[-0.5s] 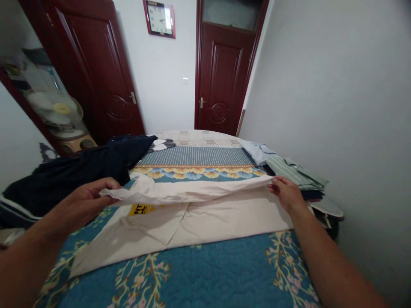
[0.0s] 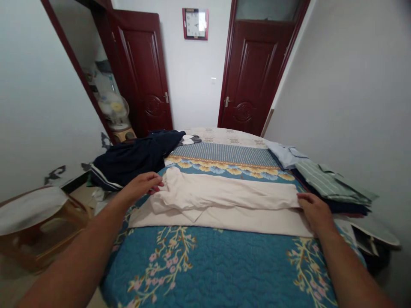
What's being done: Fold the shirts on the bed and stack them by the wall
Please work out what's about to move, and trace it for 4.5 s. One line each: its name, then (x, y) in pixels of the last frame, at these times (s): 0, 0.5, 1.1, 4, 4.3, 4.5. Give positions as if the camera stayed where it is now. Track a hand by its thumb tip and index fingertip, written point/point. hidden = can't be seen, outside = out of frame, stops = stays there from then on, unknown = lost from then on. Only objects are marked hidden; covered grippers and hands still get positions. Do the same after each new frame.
left hand: (165, 181)/(162, 184) (170, 175)/(169, 169) (170, 172)/(171, 165) (177, 176)/(172, 167) (177, 180)/(171, 170) (174, 180)/(172, 170)
right hand: (299, 199)/(297, 196) (305, 203)/(298, 196) (307, 195)/(303, 192) (302, 188)/(301, 184) (300, 194)/(300, 189) (302, 192)/(302, 189)

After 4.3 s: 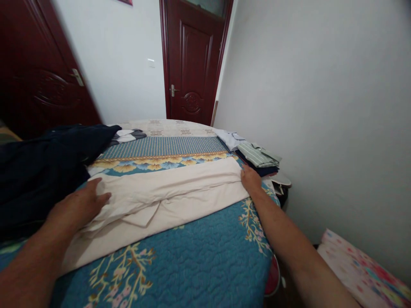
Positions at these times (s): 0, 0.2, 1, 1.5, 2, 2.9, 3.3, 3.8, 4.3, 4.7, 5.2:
white T-shirt with yellow print: (175, 198) (175, 199) (171, 203) (179, 200) (180, 201) (178, 200) (181, 198) (184, 195) (182, 196) (182, 196) (178, 198)
left hand: (114, 192)/(102, 182) (109, 194)/(104, 182) (111, 192)/(117, 188) (115, 201)/(124, 191) (114, 203)/(124, 191) (115, 207)/(125, 194) (113, 194)/(112, 205) (114, 192)/(106, 203) (110, 193)/(114, 191) (108, 190)/(114, 184) (99, 196)/(107, 188)
right hand: (243, 170)/(243, 167) (244, 168)/(244, 166) (178, 208)/(171, 206) (135, 209)/(128, 204) (160, 226)/(144, 224) (109, 252)/(105, 256) (149, 175)/(149, 179) (156, 183)/(148, 175) (160, 185)/(162, 170) (164, 203)/(161, 205) (163, 213)/(162, 213)

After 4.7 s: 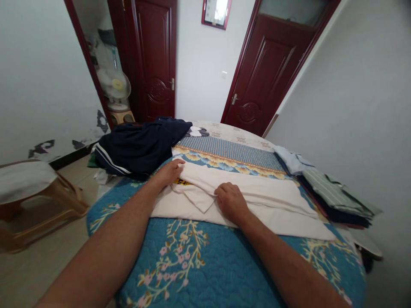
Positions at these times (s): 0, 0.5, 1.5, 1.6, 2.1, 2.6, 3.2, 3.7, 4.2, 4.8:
white T-shirt with yellow print: (239, 198) (236, 198) (230, 194) (227, 195) (229, 194) (229, 194) (229, 194) (231, 192) (231, 193) (228, 196)
left hand: (184, 168)/(186, 165) (178, 170)/(182, 166) (215, 191)/(211, 177) stops
right hand: (220, 197)/(216, 197) (218, 205)/(217, 204) (218, 196)/(222, 182) (223, 194)/(227, 181) (272, 191)/(275, 183) (273, 185)/(272, 178) (276, 183)/(278, 177) (287, 180)/(289, 176) (295, 197)/(301, 193) (307, 201)/(312, 206)

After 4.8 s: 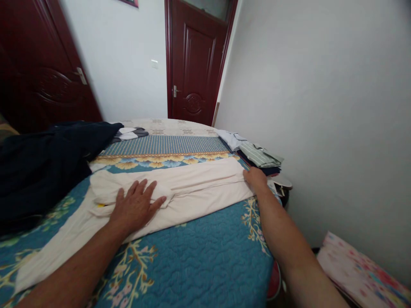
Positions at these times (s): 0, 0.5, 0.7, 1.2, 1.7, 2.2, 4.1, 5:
white T-shirt with yellow print: (175, 196) (175, 194) (176, 194) (166, 198) (156, 202) stops
right hand: (245, 171)/(250, 173) (244, 171)/(247, 173) (244, 171)/(245, 173) (231, 166)/(232, 163) (204, 179)/(203, 176) (195, 183)/(195, 180) (224, 172)/(219, 167) (209, 182)/(209, 173)

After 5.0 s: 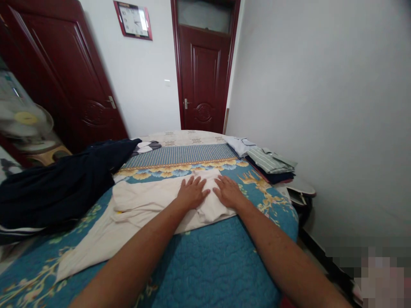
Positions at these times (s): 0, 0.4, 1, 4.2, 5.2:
white T-shirt with yellow print: (164, 208) (164, 208) (164, 208) (142, 218) (139, 218)
left hand: (208, 190)/(206, 179) (203, 184)/(205, 174) (202, 183)/(200, 174) (110, 201)/(110, 204) (174, 218)/(166, 197)
right hand: (214, 189)/(215, 180) (215, 182)/(215, 173) (213, 183)/(215, 174) (151, 200)/(156, 201) (175, 184)/(183, 176)

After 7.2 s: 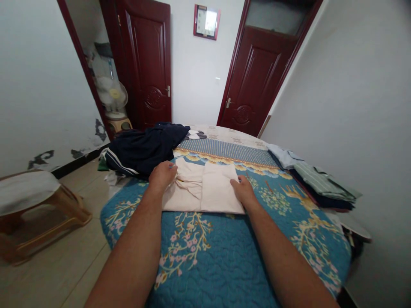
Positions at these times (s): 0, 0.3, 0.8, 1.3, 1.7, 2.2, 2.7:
white T-shirt with yellow print: (202, 188) (226, 191) (232, 190) (225, 188) (210, 190) (211, 189) (214, 187)
left hand: (176, 167)/(174, 167) (183, 168)/(183, 169) (196, 172)/(196, 174) (194, 171)/(195, 173) (195, 172)/(197, 173) (199, 175)/(201, 168) (216, 191)/(213, 179)
right hand: (233, 180)/(233, 178) (255, 182)/(254, 181) (262, 179)/(261, 178) (238, 167)/(240, 168) (208, 175)/(207, 178) (214, 194)/(218, 180) (220, 189)/(220, 178)

